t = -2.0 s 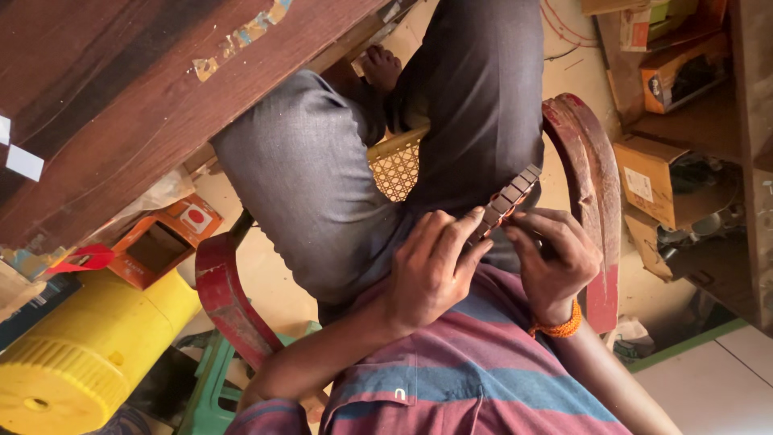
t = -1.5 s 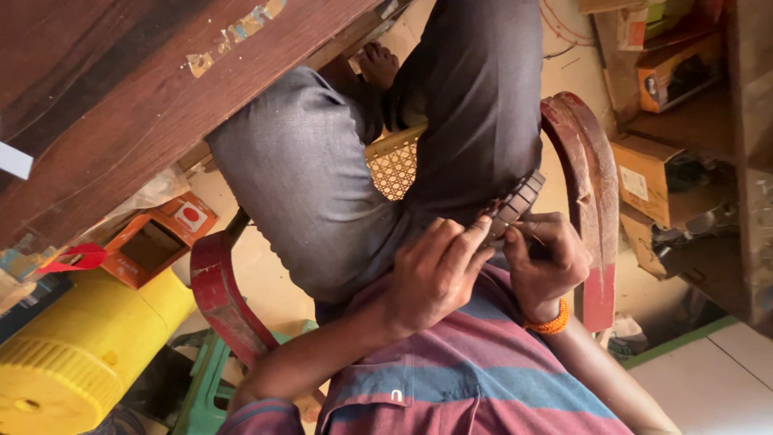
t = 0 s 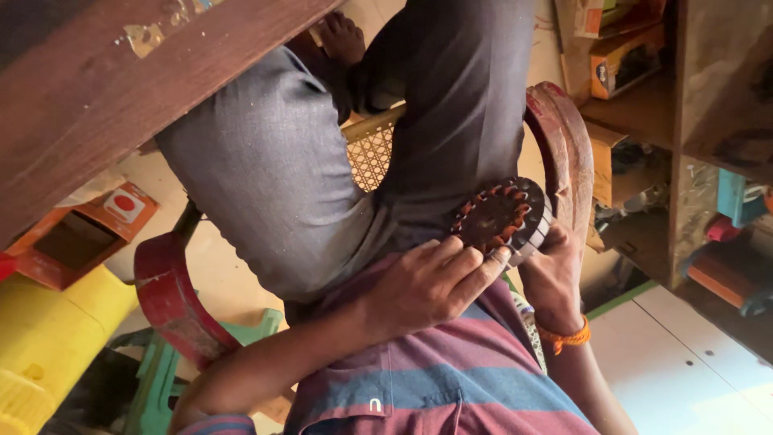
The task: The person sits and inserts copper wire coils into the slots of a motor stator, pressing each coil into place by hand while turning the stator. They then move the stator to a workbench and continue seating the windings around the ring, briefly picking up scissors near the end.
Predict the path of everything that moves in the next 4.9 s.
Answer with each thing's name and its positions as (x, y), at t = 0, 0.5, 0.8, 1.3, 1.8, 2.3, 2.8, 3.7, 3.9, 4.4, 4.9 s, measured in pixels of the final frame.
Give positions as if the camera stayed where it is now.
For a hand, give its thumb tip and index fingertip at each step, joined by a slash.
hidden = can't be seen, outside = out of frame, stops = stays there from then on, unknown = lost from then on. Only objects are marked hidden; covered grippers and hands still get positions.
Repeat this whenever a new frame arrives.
round motor stator with copper windings: (502, 222) (503, 225) (503, 221) (503, 219) (498, 219) (498, 220) (491, 220) (504, 216) (497, 218) (495, 214) (487, 215)
left hand: (478, 278)/(506, 248) (493, 290)/(512, 243) (500, 290)/(505, 216) (494, 288)/(505, 222) (490, 282)/(477, 200) (481, 248)/(480, 224) (468, 219)/(468, 214) (492, 254)/(494, 221) (490, 249)/(489, 222) (448, 187)/(448, 192) (492, 273)/(461, 176)
right hand: (506, 235)/(506, 223) (498, 232)/(502, 202) (508, 233)/(515, 199) (544, 239)/(532, 219) (524, 230)/(526, 225) (512, 233)/(515, 232) (509, 234)/(512, 233) (545, 225)/(532, 229) (564, 234)/(531, 220) (568, 230)/(534, 211) (507, 241)/(516, 231)

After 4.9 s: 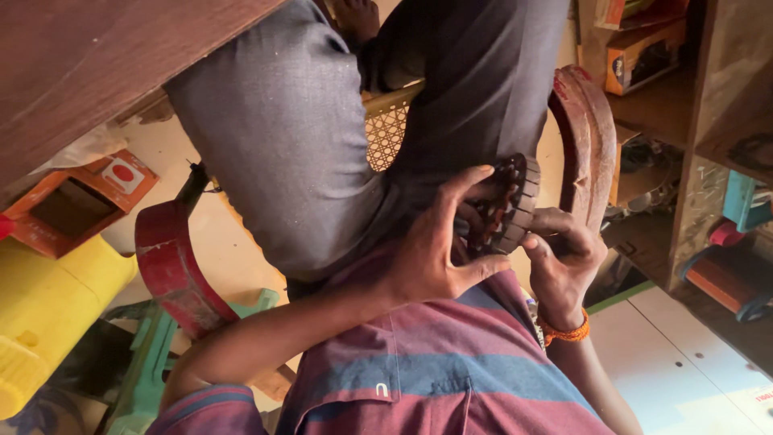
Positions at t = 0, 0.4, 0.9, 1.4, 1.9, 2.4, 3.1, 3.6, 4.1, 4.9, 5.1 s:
round motor stator with copper windings: (505, 208) (510, 203) (507, 197) (497, 202) (492, 195) (491, 189) (493, 191) (502, 186) stops
left hand: (509, 267)/(483, 165) (511, 257)/(498, 205) (503, 269)/(505, 240) (497, 253)/(507, 233) (463, 235)/(492, 218) (463, 202)/(472, 178) (500, 254)/(491, 223) (488, 222)/(485, 214) (493, 228)/(487, 222) (502, 232)/(493, 223) (490, 230)/(483, 223)
right hand: (523, 236)/(531, 227) (605, 222)/(592, 216) (572, 285)/(557, 273) (501, 239)/(502, 237) (487, 239)/(494, 230) (540, 251)/(535, 243) (494, 236)/(495, 232) (493, 246)/(495, 240) (496, 240)/(502, 233) (490, 242)/(504, 228) (503, 248)/(514, 240)

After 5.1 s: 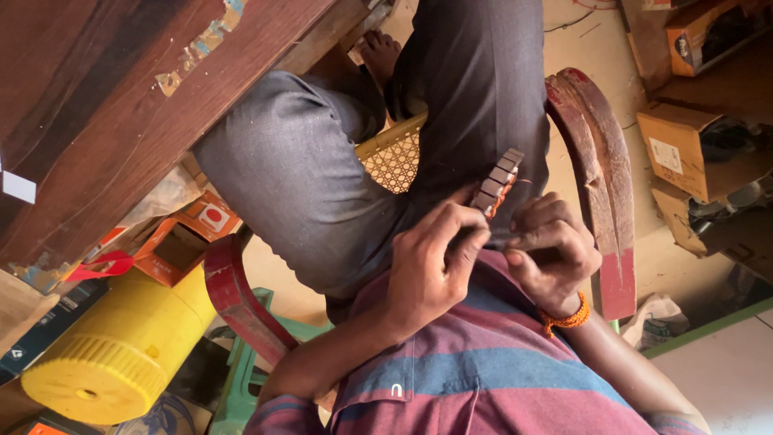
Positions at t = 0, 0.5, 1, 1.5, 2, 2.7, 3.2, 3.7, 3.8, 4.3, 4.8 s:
left hand: (483, 231)/(476, 225) (492, 244)/(445, 194) (488, 245)/(439, 191) (491, 251)/(462, 206) (494, 253)/(471, 213) (501, 257)/(483, 218) (513, 262)/(489, 217) (494, 255)/(517, 238) (493, 256)/(517, 239) (483, 248)/(506, 227) (491, 238)/(492, 229)
right hand: (505, 248)/(520, 240) (538, 234)/(535, 231) (525, 222)/(525, 227) (520, 223)/(526, 230) (521, 227)/(521, 229) (512, 223)/(516, 221) (531, 223)/(527, 219) (523, 236)/(520, 243) (518, 236)/(516, 242) (516, 239)/(513, 239) (502, 247)/(509, 240)

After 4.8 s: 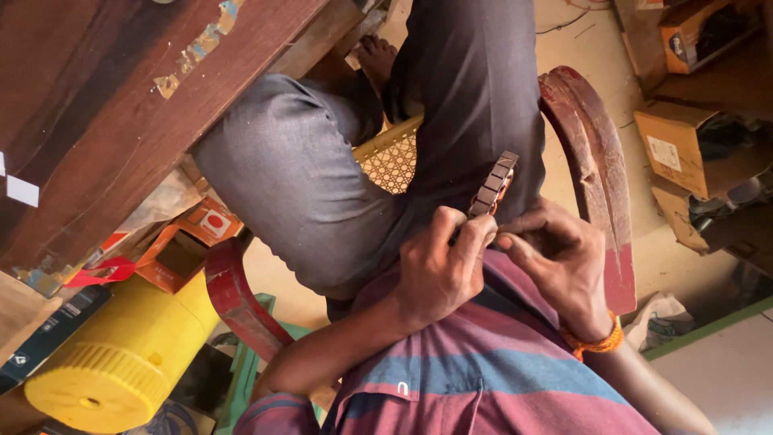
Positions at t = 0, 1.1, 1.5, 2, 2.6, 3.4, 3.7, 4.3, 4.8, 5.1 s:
round motor stator with copper windings: (492, 196) (484, 195) (483, 197) (484, 197) (488, 199) (491, 201) (494, 200) (513, 207) (545, 201) (545, 201)
left hand: (490, 232)/(490, 223) (473, 232)/(457, 213) (467, 232)/(442, 212) (472, 231)/(447, 212) (488, 243)/(471, 224) (497, 247)/(479, 230) (506, 250)/(486, 234) (523, 238)/(480, 175) (523, 236)/(522, 193) (521, 228)/(518, 194)
right hand: (501, 241)/(508, 234) (511, 241)/(526, 242) (496, 238)/(514, 239) (496, 241)/(513, 242) (499, 234)/(508, 226) (506, 229)/(517, 229) (505, 223)/(514, 220) (545, 210)/(551, 215) (579, 194)/(580, 196) (580, 194)/(584, 195)

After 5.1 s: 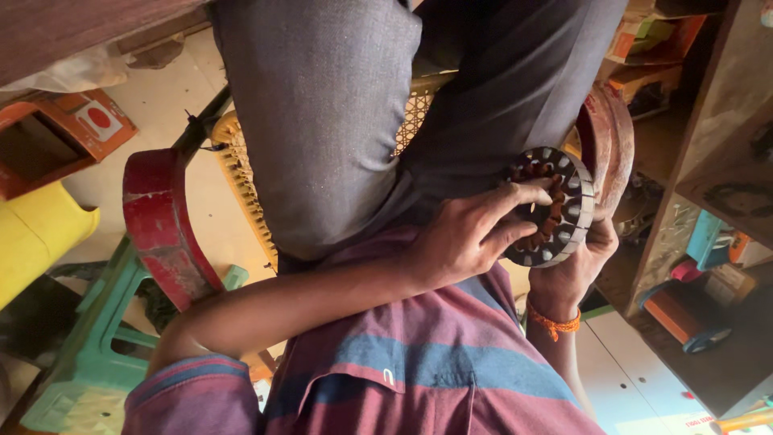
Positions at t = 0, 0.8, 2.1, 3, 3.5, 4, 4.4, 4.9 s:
round motor stator with copper windings: (546, 207) (498, 186) (489, 185) (489, 193) (486, 192) (485, 191) (485, 199) (491, 200)
left hand: (532, 228)/(545, 195) (495, 216)/(529, 201) (471, 222)/(503, 209) (479, 227)/(510, 225) (479, 225)/(493, 223) (479, 218)/(492, 221) (463, 240)/(484, 193) (474, 237)/(511, 177)
right hand: (565, 207)/(568, 209) (547, 225)/(537, 226) (512, 227)/(511, 232) (490, 236)/(493, 231) (519, 244)/(508, 249) (498, 234)/(496, 241) (539, 247)/(530, 244) (490, 249)/(499, 250)

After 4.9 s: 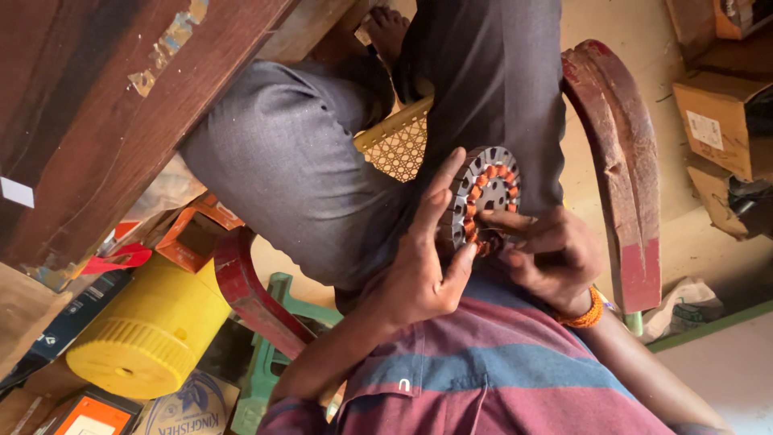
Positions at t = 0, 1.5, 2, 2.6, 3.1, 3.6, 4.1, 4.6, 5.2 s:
round motor stator with copper windings: (482, 203) (462, 144) (461, 141) (464, 146) (463, 147) (470, 152) (475, 154) (481, 155) (471, 153)
left hand: (474, 243)/(445, 190) (420, 169)/(414, 117) (424, 173)/(416, 121) (432, 179)/(423, 126) (433, 180)/(423, 127) (450, 191)/(438, 139) (454, 197)/(444, 144) (459, 198)/(451, 149) (443, 187)/(434, 135)
right hand: (506, 249)/(524, 246) (490, 149)/(513, 150) (481, 146)/(497, 143) (483, 147)/(503, 146) (482, 149)/(495, 147) (491, 149)/(500, 143) (497, 164)/(514, 142) (508, 160)/(527, 159) (560, 164)/(551, 169)

